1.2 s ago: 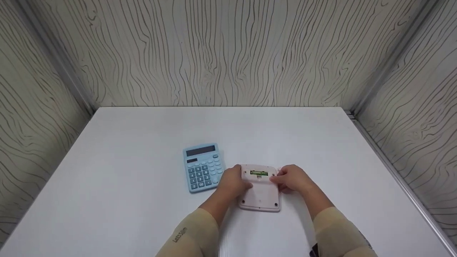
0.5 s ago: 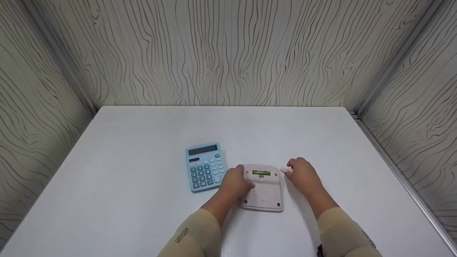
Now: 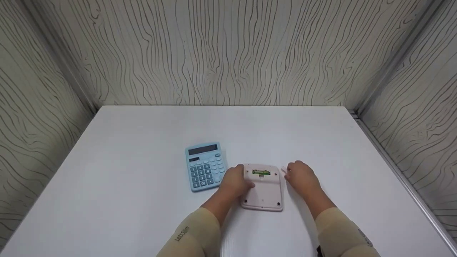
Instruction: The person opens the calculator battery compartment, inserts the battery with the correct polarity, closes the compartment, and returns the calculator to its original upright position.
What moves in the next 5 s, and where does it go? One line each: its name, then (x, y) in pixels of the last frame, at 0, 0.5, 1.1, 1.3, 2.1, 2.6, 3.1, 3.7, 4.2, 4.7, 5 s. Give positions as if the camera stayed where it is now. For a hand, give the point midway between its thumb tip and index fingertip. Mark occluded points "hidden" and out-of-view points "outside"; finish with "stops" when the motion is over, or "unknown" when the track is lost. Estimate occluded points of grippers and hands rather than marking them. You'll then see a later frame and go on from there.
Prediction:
pink battery cover: (286, 171) (287, 169) (279, 162) (272, 162) (259, 168) (259, 170) (259, 171) stops
right hand: (292, 180) (295, 178) (288, 171) (281, 171) (268, 179) (267, 181) (267, 183) (267, 182) (267, 183) (274, 181) (275, 183)

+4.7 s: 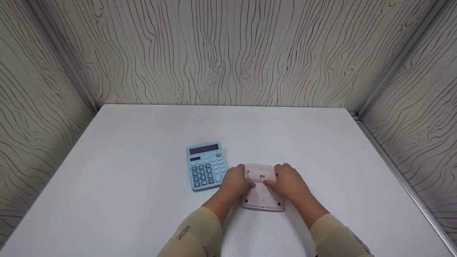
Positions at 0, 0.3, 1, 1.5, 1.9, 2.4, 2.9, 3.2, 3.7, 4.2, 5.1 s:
pink calculator: (263, 187) (263, 187) (263, 185) (259, 175) (260, 172) (261, 171) (261, 163) (261, 158) (259, 156) (253, 154) (260, 161)
pink battery cover: (262, 173) (262, 173) (262, 170) (262, 161) (265, 158) hidden hidden hidden hidden hidden hidden
left hand: (254, 180) (255, 181) (254, 176) (250, 165) (252, 158) (262, 154) (263, 156) (261, 159) (261, 162) (253, 160) (252, 164)
right hand: (275, 181) (275, 183) (276, 179) (274, 170) (273, 161) (270, 159) (270, 156) (270, 153) (273, 149) (272, 150) (284, 157)

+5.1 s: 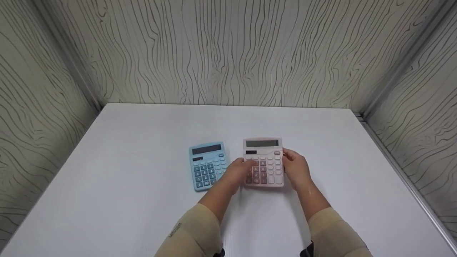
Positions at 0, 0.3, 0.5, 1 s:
right hand: (288, 158) (289, 161) (289, 163) (290, 168)

